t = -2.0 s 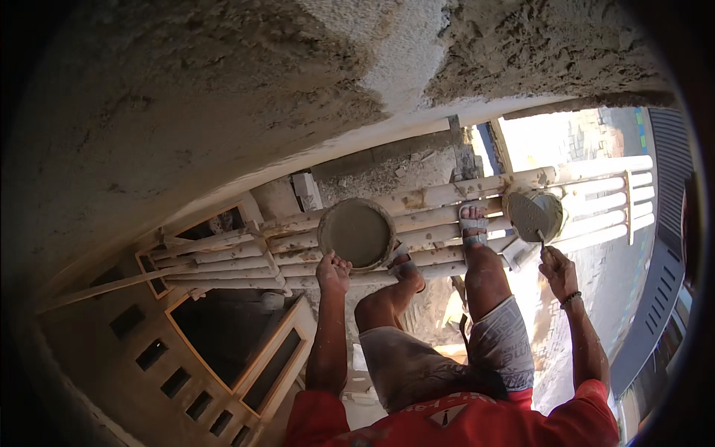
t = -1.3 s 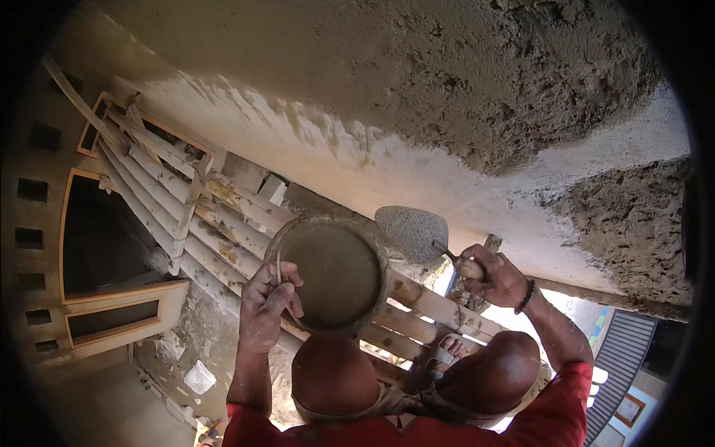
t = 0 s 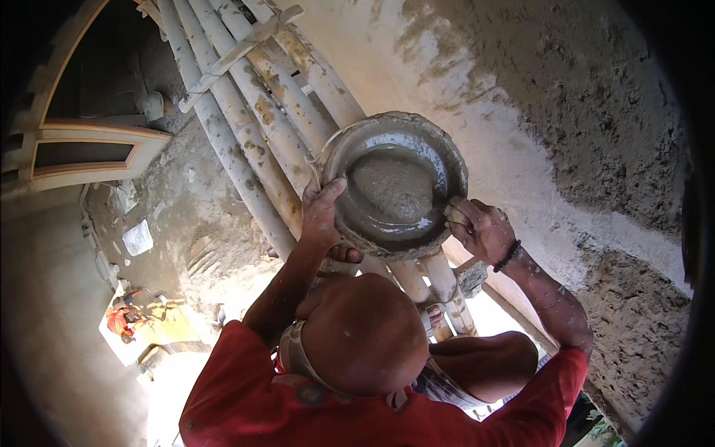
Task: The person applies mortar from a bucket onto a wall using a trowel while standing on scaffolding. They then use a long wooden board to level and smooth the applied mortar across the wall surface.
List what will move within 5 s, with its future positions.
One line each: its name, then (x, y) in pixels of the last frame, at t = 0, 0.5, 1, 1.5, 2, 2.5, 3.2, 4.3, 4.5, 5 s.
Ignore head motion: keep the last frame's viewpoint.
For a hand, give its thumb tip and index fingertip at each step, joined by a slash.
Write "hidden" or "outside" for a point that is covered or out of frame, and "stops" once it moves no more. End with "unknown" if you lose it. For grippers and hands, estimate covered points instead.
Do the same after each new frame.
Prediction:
wooden-handled trowel: (411, 193) (444, 187) (606, 153) (446, 191) (435, 187) (598, 86) (425, 203) (486, 118) (446, 173) (423, 168)
left hand: (342, 181)/(342, 167) (337, 189)/(338, 165) (336, 193)/(337, 166) (350, 189)/(354, 161) (343, 189)/(346, 163) (344, 192)/(345, 161) (353, 182)/(354, 163) (350, 190)/(349, 159) (356, 186)/(356, 156) (350, 186)/(347, 157)
right hand: (457, 228)/(454, 200) (492, 231)/(493, 193) (617, 211)/(625, 191) (473, 216)/(466, 192) (486, 234)/(483, 198) (621, 149)/(624, 135) (461, 225)/(455, 197) (548, 165)/(538, 133) (475, 203)/(468, 181) (482, 213)/(474, 179)

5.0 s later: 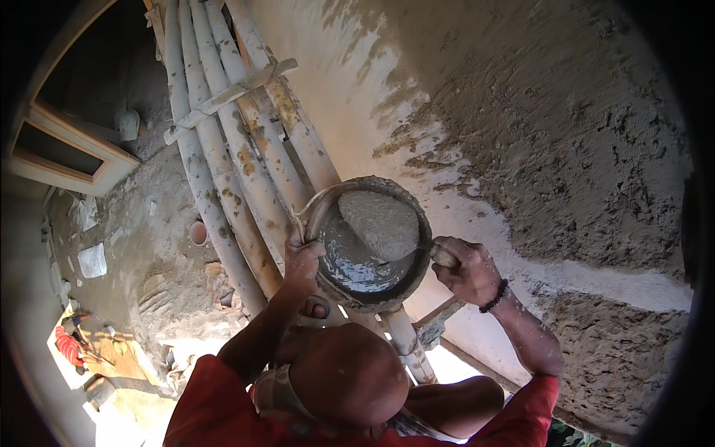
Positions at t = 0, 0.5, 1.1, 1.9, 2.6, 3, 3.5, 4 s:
wooden-handled trowel: (392, 232) (465, 95) (416, 232) (441, 276) (407, 243) (389, 269) (542, 251) (428, 241)
left hand: (323, 245)/(322, 219) (322, 247)/(324, 225) (325, 258)/(327, 228) (308, 255)/(311, 227) (322, 255)/(324, 230) (317, 254)/(318, 229) (312, 248)/(312, 227) (320, 254)/(321, 231)
right hand: (444, 271)/(438, 243) (499, 123)/(498, 114) (449, 265)/(440, 248) (481, 305)/(477, 285) (439, 276)/(431, 258) (435, 304)/(430, 279) (554, 298)/(560, 283) (463, 282)/(457, 263)

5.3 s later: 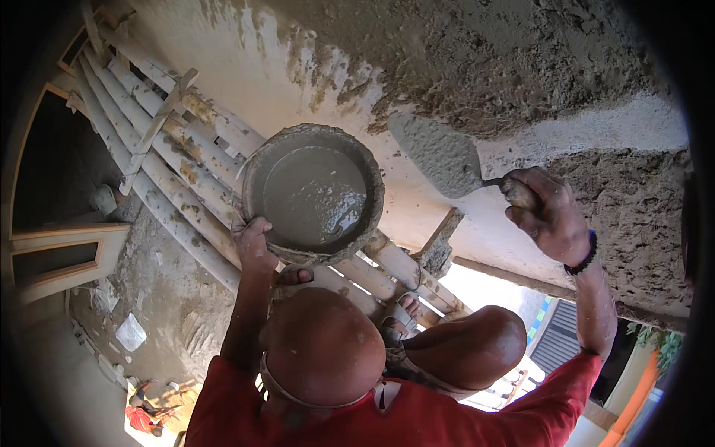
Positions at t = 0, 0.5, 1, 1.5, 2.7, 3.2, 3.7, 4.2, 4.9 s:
wooden-handled trowel: (454, 163) (338, 204) (394, 165) (401, 137) outside (359, 184) (319, 166) hidden (343, 206)
left hand: (263, 224)/(260, 209) (280, 221)/(270, 195) (267, 222)/(258, 196) (274, 223)/(266, 196) (271, 225)/(262, 201) (278, 223)/(268, 193) (272, 226)/(263, 201) (267, 226)/(258, 201) (281, 221)/(272, 191)
right hand: (520, 210)/(514, 173) (383, 216)/(366, 192) (479, 202)/(467, 149) (472, 169)/(461, 138) (558, 37)/(561, 14) (396, 199)/(381, 180) (402, 190)/(377, 146) unknown

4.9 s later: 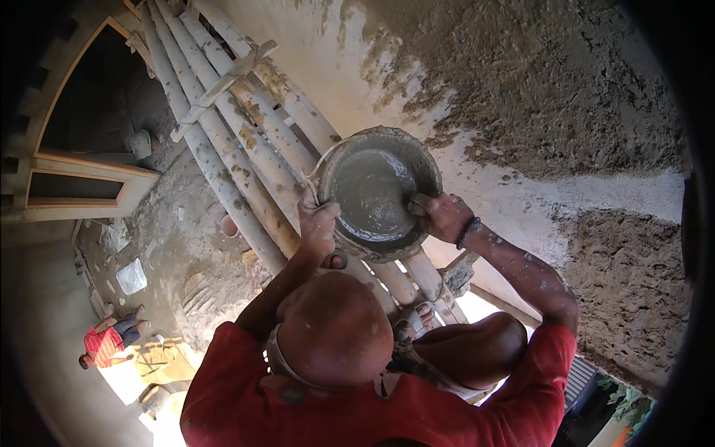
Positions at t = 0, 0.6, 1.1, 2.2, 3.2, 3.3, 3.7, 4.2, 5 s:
wooden-handled trowel: (395, 206) (481, 175) (487, 166) (551, 178) (390, 203) (403, 201) (528, 211) (487, 206) (446, 188)
left hand: (339, 205)/(337, 175) (322, 204)/(321, 175) (327, 202)/(327, 174) (328, 200)/(332, 176) (328, 201)/(328, 172) (327, 199)/(328, 172) (325, 197)/(328, 172) (332, 196)/(336, 166) (325, 196)/(328, 172)
right hand: (427, 218)/(416, 197) (553, 213)/(548, 178) (536, 214)/(535, 184) (602, 228)/(596, 209) (434, 230)/(427, 208) (450, 233)/(445, 206) (578, 254)/(578, 234) (530, 246)/(529, 221) (501, 235)/(497, 201)

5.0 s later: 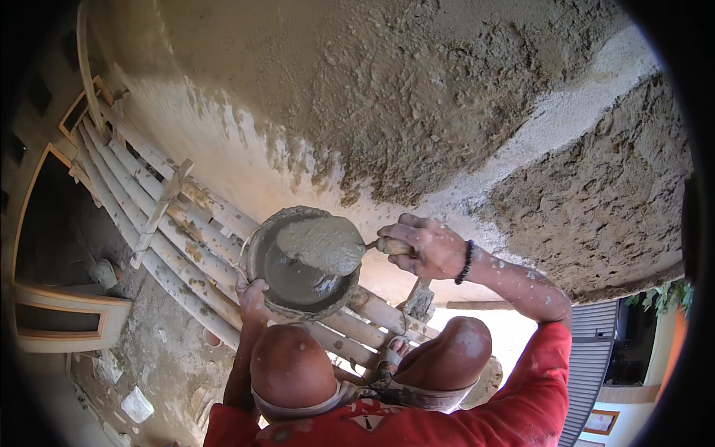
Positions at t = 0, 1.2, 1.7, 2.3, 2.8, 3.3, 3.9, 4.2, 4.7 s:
wooden-handled trowel: (336, 244) (332, 246) (301, 239) outside (331, 219) (314, 272) (244, 148) (285, 1) (324, 207)
right hand: (402, 258)/(383, 233) (366, 251)/(357, 241) (354, 247)/(344, 225) outside (384, 209)/(367, 198) (347, 276)/(334, 266) (327, 144)/(314, 109) outside (379, 194)/(365, 187)

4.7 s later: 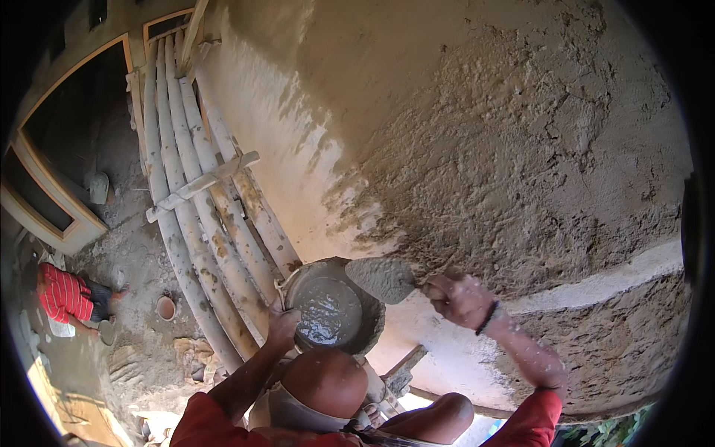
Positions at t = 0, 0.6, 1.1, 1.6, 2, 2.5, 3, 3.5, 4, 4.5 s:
wooden-handled trowel: (391, 282) (334, 314) (366, 202) (424, 153) (362, 292) (338, 309) (433, 157) (559, 91) (364, 285) (339, 331)
left hand: (299, 313)/(301, 292) (291, 315)/(293, 295) (282, 319)/(283, 295) (289, 315)/(288, 293) (297, 314)/(298, 296) (292, 315)/(294, 294) (284, 314)/(287, 297) (286, 312)/(288, 297) (290, 329)/(290, 316) (310, 328)/(314, 304)
right hand: (442, 292)/(433, 282) (373, 333)/(366, 316) (422, 227)/(418, 210) (467, 189)/(462, 178) (390, 312)/(383, 301) (382, 329)/(373, 312) (521, 227)/(521, 188) (583, 146)/(581, 131) (405, 300)/(399, 288) (369, 341)/(360, 324)

